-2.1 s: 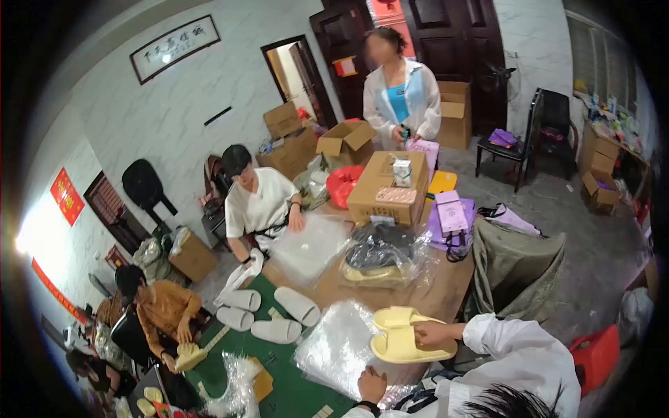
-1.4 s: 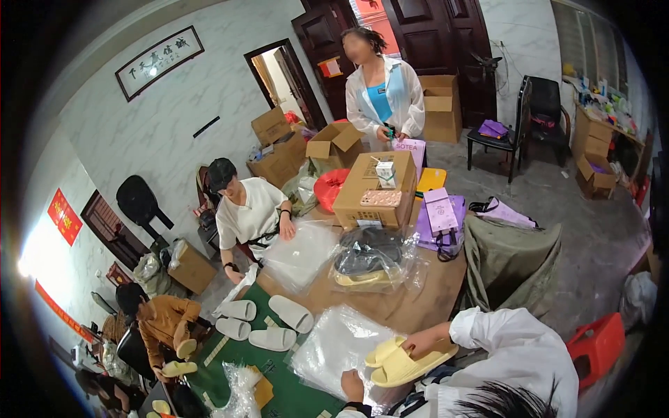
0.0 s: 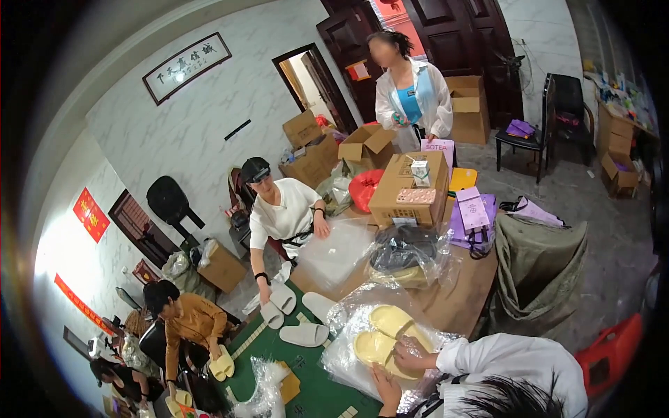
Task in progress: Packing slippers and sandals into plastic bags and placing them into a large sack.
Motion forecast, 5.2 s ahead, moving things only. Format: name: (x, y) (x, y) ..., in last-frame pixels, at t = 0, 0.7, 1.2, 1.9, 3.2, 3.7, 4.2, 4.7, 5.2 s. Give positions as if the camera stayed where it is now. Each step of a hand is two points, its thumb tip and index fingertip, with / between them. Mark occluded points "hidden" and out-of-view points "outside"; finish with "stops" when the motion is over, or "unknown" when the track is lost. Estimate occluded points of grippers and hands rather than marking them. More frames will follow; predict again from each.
clear plastic bag: (382, 332) (387, 339) (392, 344) (392, 342) (386, 332) (389, 337) stops
left hand: (392, 376)/(376, 364) (402, 385)/(394, 370) (413, 387)/(392, 376) (416, 392)/(407, 375) (419, 354)/(421, 342) (371, 312)/(373, 308) (339, 293)/(342, 287) (434, 314)/(443, 314) (427, 360)/(424, 362)
right hand: (396, 357)/(397, 351) (402, 353)/(397, 344) (419, 367)/(414, 361) (422, 364)/(426, 362) (414, 331)/(416, 327) (371, 387)/(369, 384) (358, 300)/(354, 315) (367, 298)/(366, 295) (424, 321)/(428, 301)

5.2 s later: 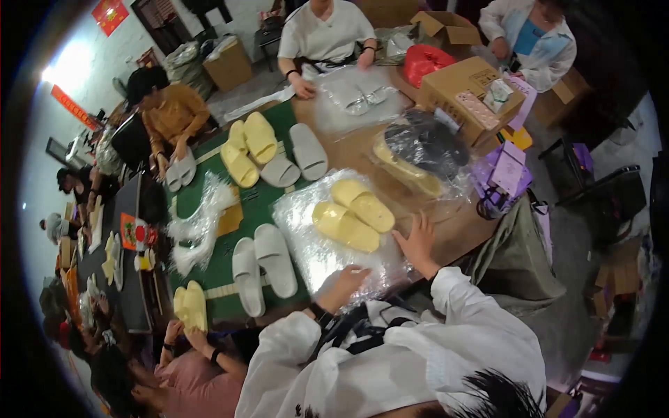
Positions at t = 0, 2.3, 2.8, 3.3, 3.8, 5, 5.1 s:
pair of yellow slippers: (353, 215) (345, 218) (353, 191) (409, 197) (497, 312) (527, 284) (523, 281)
clear plastic bag: (353, 218) (344, 221) (357, 192) (411, 199) (499, 316) (524, 291) (520, 288)
bundle of bagged black and yellow slippers: (423, 152) (400, 191) (387, 158) (459, 161) (539, 290) (544, 301) (541, 298)
pair of grey slippers: (262, 268) (262, 268) (262, 268) (240, 258) (319, 225) (326, 214) (326, 214)
large green woven sack: (517, 261) (517, 261) (517, 261) (517, 261) (517, 261) (514, 248) (521, 254)
left hand: (372, 274)/(367, 271) (397, 249)/(398, 240) (285, 249)/(284, 261) (239, 254)/(245, 251) (318, 212)/(316, 205) (436, 306)/(444, 299) (436, 310)/(444, 306)
right hand: (394, 232)/(411, 215) (402, 234)/(389, 240) (410, 179)/(410, 170) (514, 213)/(511, 201) (557, 342)/(559, 335) (525, 365)/(527, 356) (519, 355)/(520, 345)

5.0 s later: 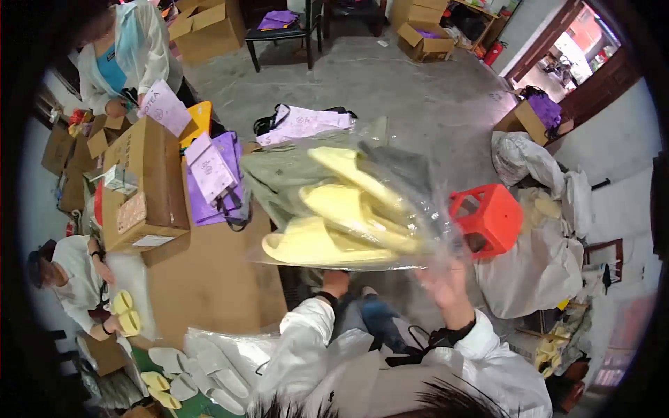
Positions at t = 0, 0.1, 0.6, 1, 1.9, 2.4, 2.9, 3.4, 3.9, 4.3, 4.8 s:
pair of yellow slippers: (326, 243) (321, 243) (341, 274) (291, 277) (338, 249) (337, 258) (342, 259) hidden hidden hidden hidden
clear plastic bag: (337, 246) (332, 246) (347, 275) (297, 281) (341, 251) (343, 257) (348, 259) hidden hidden hidden hidden
bundle of bagged black and yellow slippers: (376, 196) (370, 199) (384, 224) (331, 233) (359, 214) (375, 203) (370, 204) (353, 228) (345, 237) hidden hidden
large green woven sack: (303, 188) (313, 183) (310, 197) (323, 193) (311, 206) (308, 210) (305, 218) (326, 205) (345, 204) (342, 203) (356, 207)
left hand: (348, 278)/(345, 265) (351, 282)/(352, 269) (350, 278)/(349, 264) (352, 282)/(357, 267) (351, 279)/(350, 279) (350, 277)/(351, 274) (350, 279)/(349, 276) (359, 284)/(361, 279) (347, 283)/(346, 275) (340, 276)/(337, 265) (353, 292)/(349, 274)
right hand: (454, 251)/(442, 243) (434, 254)/(422, 247) (411, 247)/(401, 240) (329, 277)/(320, 273) (405, 229)/(404, 230) (386, 235)/(391, 235) (385, 255)/(381, 251) (379, 258)/(380, 255) (349, 266)/(356, 262) (358, 259)/(360, 259) (386, 282)/(384, 276)

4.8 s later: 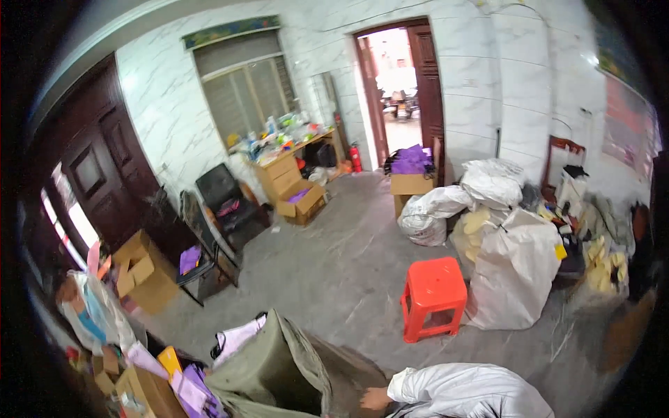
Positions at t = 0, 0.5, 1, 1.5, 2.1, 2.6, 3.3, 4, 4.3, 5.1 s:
right hand: (375, 408)/(372, 405) (402, 413)/(400, 413) outside unknown

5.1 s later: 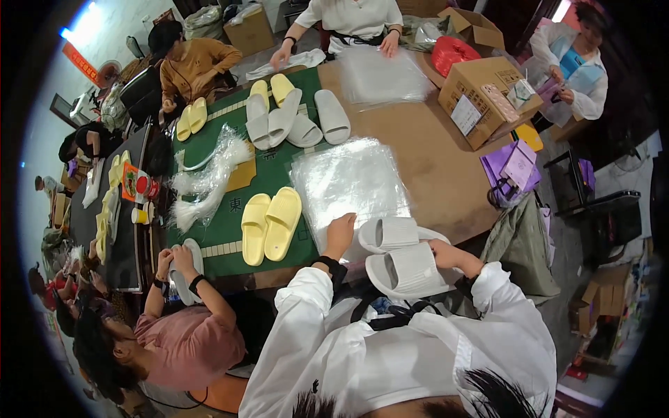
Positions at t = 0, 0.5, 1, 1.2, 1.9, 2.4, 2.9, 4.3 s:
pair of grey slippers: (406, 256) (406, 233) (393, 209) (397, 209) (388, 186) (368, 194) (382, 176) (360, 195)
clear plastic bag: (350, 193) (366, 203) (385, 190) (387, 183) (379, 185) (355, 191) (377, 174) (351, 191)
left hand: (354, 217)/(353, 216) (372, 228)/(376, 214) (387, 235)/(397, 219) (378, 227)/(386, 212) (393, 231)/(403, 216) (389, 228)/(403, 217) (382, 237)/(393, 219) (333, 211)/(336, 207)
right hand: (422, 263)/(412, 255) (405, 249)/(405, 242) (395, 228)/(396, 222) (398, 228)/(398, 217) (387, 210)/(392, 202) (378, 218)/(376, 201) (383, 195)/(386, 185) (388, 173)/(389, 156)

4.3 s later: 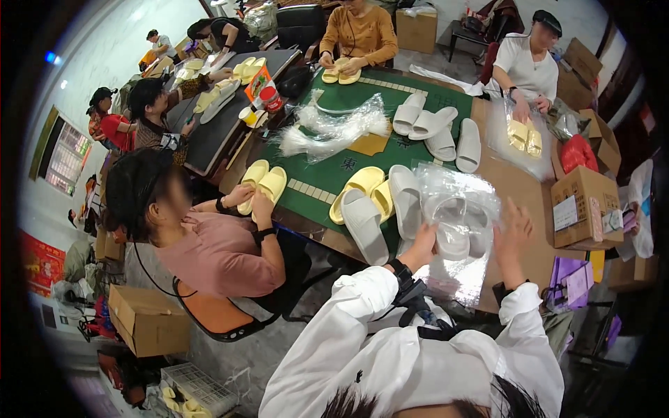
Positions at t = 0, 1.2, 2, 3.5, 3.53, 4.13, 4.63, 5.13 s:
pair of grey slippers: (461, 225) (541, 219) (532, 220) stops
clear plastic bag: (459, 216) (539, 214) (530, 225) stops
pair of grey slippers: (385, 213) (385, 213) (387, 214) (462, 236) (462, 236) (460, 295) (475, 265) (483, 238)
clear plastic bag: hidden (454, 224) (454, 224) (454, 224) (454, 224) (460, 220) (476, 228) (484, 226)
left hand: (437, 222)/(440, 221) (456, 260)/(462, 256) (364, 238)/(343, 233) (411, 280)/(421, 270) (412, 279)/(421, 269) (434, 251)/(450, 235) (444, 279)/(469, 274) (436, 246)/(442, 225)
right hand: (501, 221)/(511, 208) (545, 245)/(546, 228) (400, 222)/(403, 205) (446, 244)/(453, 240) (448, 245)/(454, 241) (461, 310)/(462, 301) (468, 275)/(474, 269) (469, 246)/(477, 244)

